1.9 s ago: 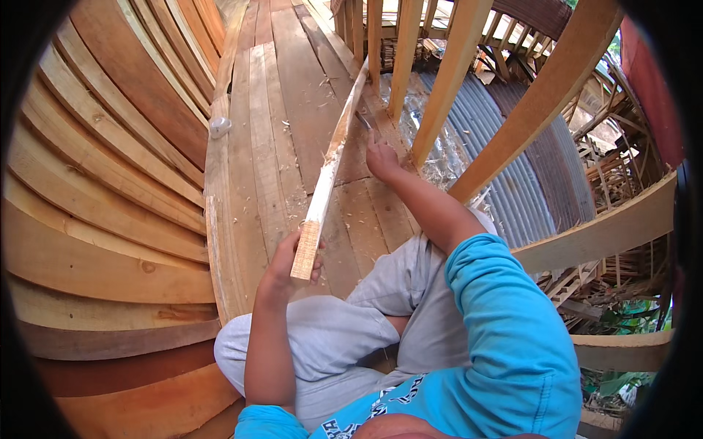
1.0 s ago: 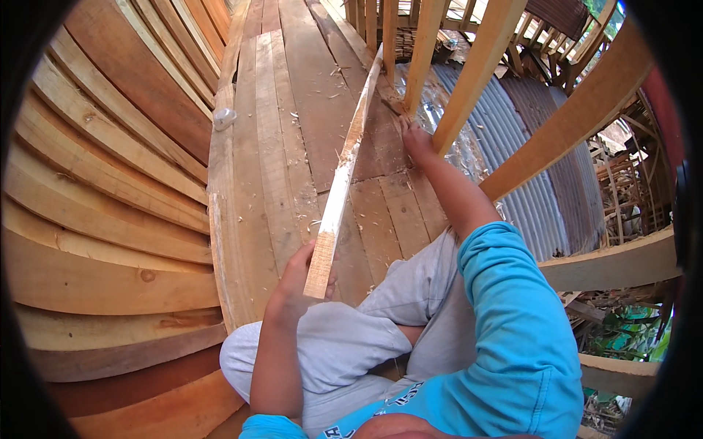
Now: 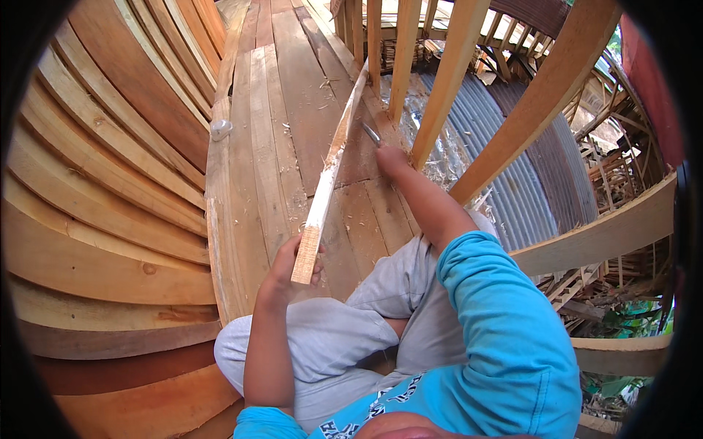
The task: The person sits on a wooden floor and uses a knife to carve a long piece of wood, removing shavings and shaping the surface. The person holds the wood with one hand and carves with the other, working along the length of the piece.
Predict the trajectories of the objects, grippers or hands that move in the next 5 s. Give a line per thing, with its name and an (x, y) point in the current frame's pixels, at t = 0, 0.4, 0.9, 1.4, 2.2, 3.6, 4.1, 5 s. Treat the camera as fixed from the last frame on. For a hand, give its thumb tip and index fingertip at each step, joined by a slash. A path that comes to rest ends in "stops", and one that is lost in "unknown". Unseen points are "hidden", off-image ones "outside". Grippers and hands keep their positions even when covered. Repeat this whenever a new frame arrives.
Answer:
long wooden stick: (332, 165) (341, 160) (343, 160) (332, 164) (348, 161) (320, 161) stops
carving knife: (373, 137) (399, 144) (397, 144) (387, 139) (400, 133) (376, 118) (376, 123) (383, 121)
left hand: (300, 231)/(320, 248) (307, 229)/(320, 241) (307, 229)/(324, 245) (301, 236)/(315, 247) (316, 232)/(335, 250) (280, 235)/(306, 251) (269, 228)/(297, 245) (275, 226)/(300, 246)
right hand: (381, 152)/(382, 150) (399, 166)/(401, 165) (386, 161)/(387, 162) (378, 158)/(379, 155) (393, 152)/(397, 147) (382, 131)/(382, 115) (392, 144)/(384, 124) (384, 144)/(383, 126)

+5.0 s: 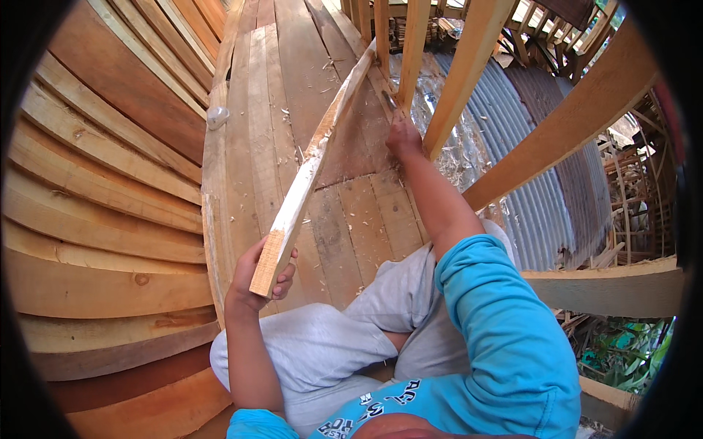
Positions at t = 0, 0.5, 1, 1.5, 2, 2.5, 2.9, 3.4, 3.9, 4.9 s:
long wooden stick: (314, 154) (328, 157) (301, 182) (306, 178) (308, 181) (319, 168) (303, 191) (305, 182) (310, 180) (318, 181)
carving knife: (392, 106) (396, 105) (302, 177) (287, 222) (308, 184) (319, 165) (288, 221) (307, 181) (315, 179) (314, 188)
left hand: (266, 234)/(293, 256) (289, 225)/(310, 240) (243, 240)/(282, 267) (269, 247)/(299, 263) (277, 259)/(303, 261) (290, 251)/(316, 254) (269, 271)/(295, 279) (273, 266)/(298, 274) (275, 267)/(304, 279) (273, 265)/(307, 278)
right hand: (393, 132)/(392, 112) (394, 116)/(398, 122) (324, 185)/(331, 191) (308, 213)/(327, 224) (331, 173)/(348, 182) (346, 154)/(359, 165) (309, 204)/(334, 216) (328, 171)/(346, 185) (330, 163)/(348, 173) (342, 164)/(355, 176)

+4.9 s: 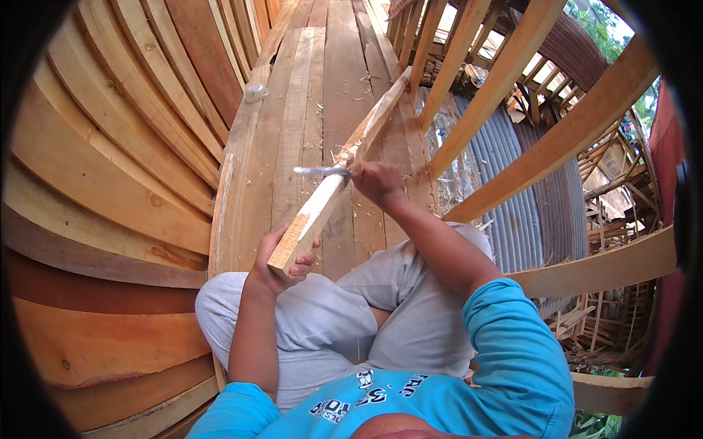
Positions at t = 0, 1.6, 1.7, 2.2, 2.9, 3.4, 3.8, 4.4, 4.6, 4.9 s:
carving knife: (333, 171) (343, 145) (342, 145) (336, 149) (364, 169) (411, 127) (417, 131) (409, 153) (397, 150) (347, 153)
right hand: (362, 158)/(369, 171) (357, 156)/(359, 167) (355, 157)/(358, 168) (345, 154)/(356, 180) (372, 165)/(399, 181) (418, 132)/(410, 137) (424, 150)/(420, 151) (404, 173)/(406, 172) (396, 160)/(402, 155) (366, 163)/(368, 163)

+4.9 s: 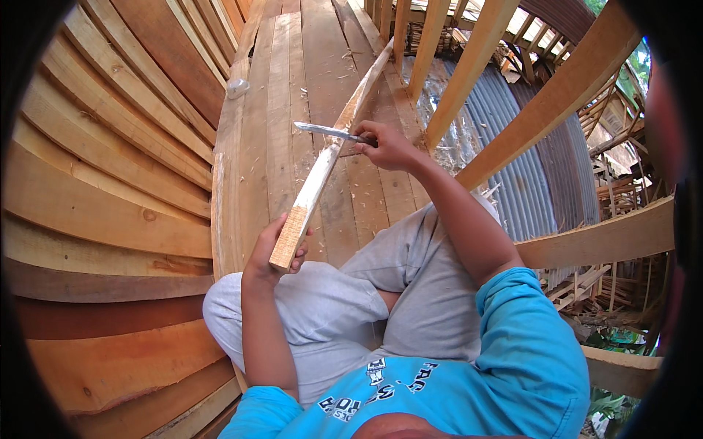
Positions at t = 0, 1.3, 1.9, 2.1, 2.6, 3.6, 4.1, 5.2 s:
carving knife: (338, 133) (331, 171) (325, 173) (332, 158) (330, 157) (360, 111) (351, 127) (341, 137)
left hand: (282, 209)/(309, 226) (290, 204)/(307, 213) (293, 207)/(302, 224) (296, 205)/(302, 222) (292, 205)/(301, 223) (300, 206)/(313, 221) stops
right hand: (360, 140)/(362, 140) (346, 179)/(355, 183) (347, 161)/(359, 174) (354, 150)/(364, 163) (353, 146)/(365, 158) (370, 121)/(373, 124) (365, 135)/(367, 138) (346, 136)/(366, 148)

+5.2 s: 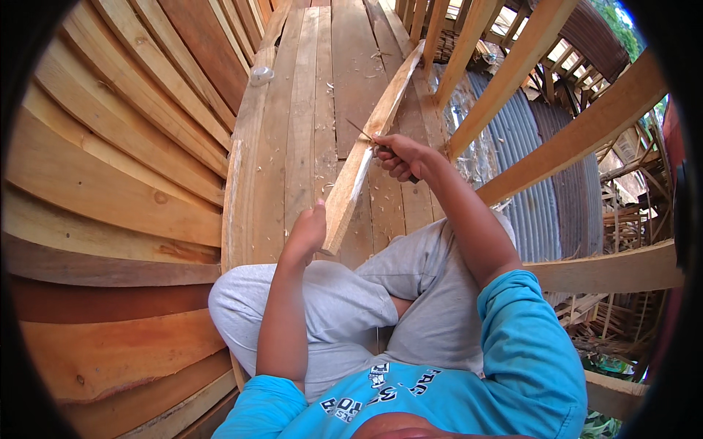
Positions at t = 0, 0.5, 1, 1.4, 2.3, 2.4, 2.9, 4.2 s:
carving knife: (370, 138) (372, 134) (377, 141) (377, 155) (341, 177) (345, 177) (373, 141) (371, 146)
right hand: (375, 138)/(394, 153) (374, 144)/(395, 159) (377, 135)/(392, 157) (393, 141)/(417, 160) (363, 167)/(374, 183) (368, 162)/(378, 176) (393, 137)/(399, 154) (391, 143)/(395, 155)

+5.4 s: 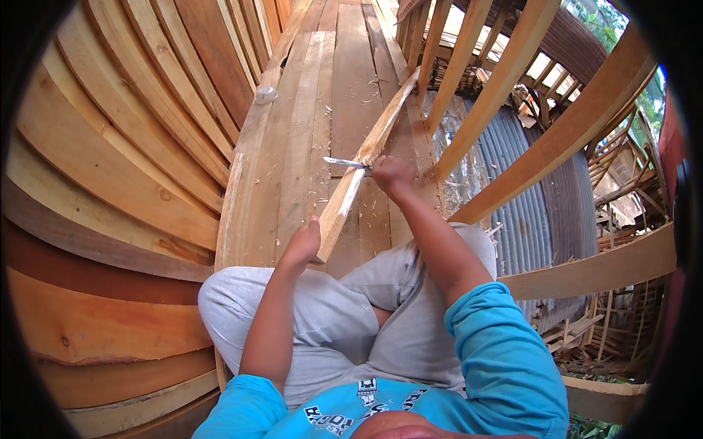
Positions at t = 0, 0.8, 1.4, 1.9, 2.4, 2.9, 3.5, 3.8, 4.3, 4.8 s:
long wooden stick: (360, 162) (358, 162) (359, 163) (359, 165) (350, 167) (360, 165) (355, 164) (360, 164) (345, 163) (349, 154)
carving knife: (356, 165) (366, 142) (372, 147) (362, 151) (351, 153) (372, 147) (360, 154) (364, 154) (339, 168) (338, 174)
left hand: (312, 217)/(319, 232) (312, 216)/(321, 229) (313, 217)/(322, 231) (314, 218)/(323, 230) (311, 220)/(319, 234) (312, 218)/(320, 231) (312, 218)/(320, 232) (311, 219)/(319, 233) (302, 213)/(314, 225) (297, 201)/(310, 218)
right hand: (380, 157)/(383, 168) (379, 148)/(381, 158) (382, 155)/(382, 168) (371, 160)/(377, 168) (360, 160)/(369, 181) (371, 156)/(377, 173) (359, 165)/(378, 173) (360, 162)/(374, 178) (349, 178)/(356, 180) (350, 181)/(362, 195)

